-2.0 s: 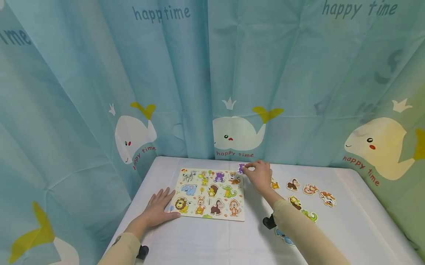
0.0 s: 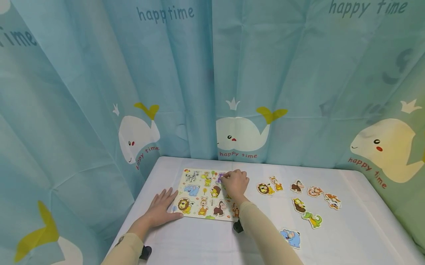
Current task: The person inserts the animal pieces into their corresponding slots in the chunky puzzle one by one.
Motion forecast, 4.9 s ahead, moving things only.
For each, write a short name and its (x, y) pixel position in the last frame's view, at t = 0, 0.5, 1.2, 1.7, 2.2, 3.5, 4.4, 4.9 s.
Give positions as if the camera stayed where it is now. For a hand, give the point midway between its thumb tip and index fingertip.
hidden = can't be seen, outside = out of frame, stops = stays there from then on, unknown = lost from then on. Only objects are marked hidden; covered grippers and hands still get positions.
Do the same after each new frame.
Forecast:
right hand: (223, 178) (223, 178) (223, 178) (223, 178) (228, 172) (275, 172) (336, 193) (337, 200)

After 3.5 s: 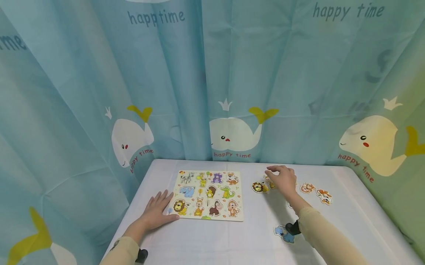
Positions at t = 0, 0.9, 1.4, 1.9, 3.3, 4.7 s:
right hand: (268, 170) (327, 188) (328, 195) (328, 196) (332, 197) (332, 199)

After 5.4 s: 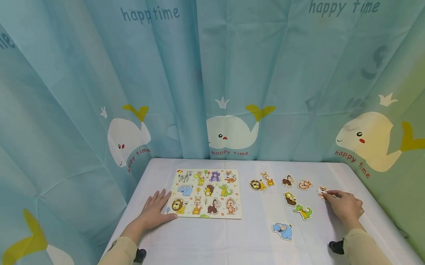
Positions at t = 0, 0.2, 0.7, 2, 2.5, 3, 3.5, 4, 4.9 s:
orange fox puzzle piece: (324, 193) (323, 190) (304, 178) (249, 169) (239, 171) (231, 174) stops
right hand: (329, 194) (328, 191) (309, 180) (251, 170) (242, 172) (234, 175) (232, 177) stops

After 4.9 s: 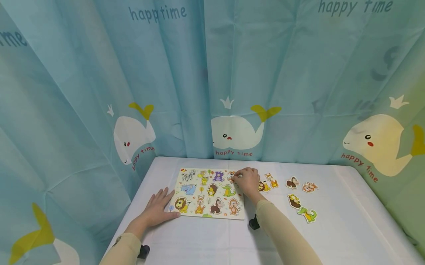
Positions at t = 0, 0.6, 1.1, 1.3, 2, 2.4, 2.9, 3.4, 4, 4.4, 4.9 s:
right hand: (234, 178) (233, 178) (233, 178) (233, 178) (236, 175) (243, 172) (259, 177) (277, 197) (285, 231) (286, 235) (286, 235)

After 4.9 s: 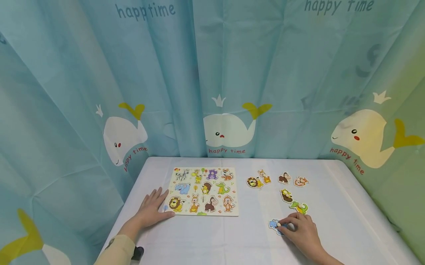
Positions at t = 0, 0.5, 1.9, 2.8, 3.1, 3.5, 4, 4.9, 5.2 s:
blue elephant puzzle piece: (278, 226) (278, 226) (277, 226) (255, 198) (247, 191) (235, 180) (215, 176) (186, 187) (183, 188)
right hand: (279, 229) (278, 229) (278, 228) (257, 200) (249, 192) (237, 181) (216, 177) (188, 186) (185, 187)

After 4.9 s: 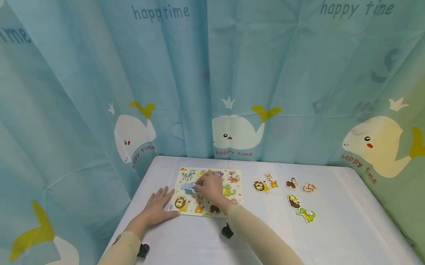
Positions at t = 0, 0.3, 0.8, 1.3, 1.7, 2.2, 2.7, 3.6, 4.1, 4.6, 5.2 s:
right hand: (194, 187) (191, 188) (189, 189) (188, 188) (187, 188) (187, 188) (188, 188) (196, 180) (213, 170) (238, 173) (279, 180)

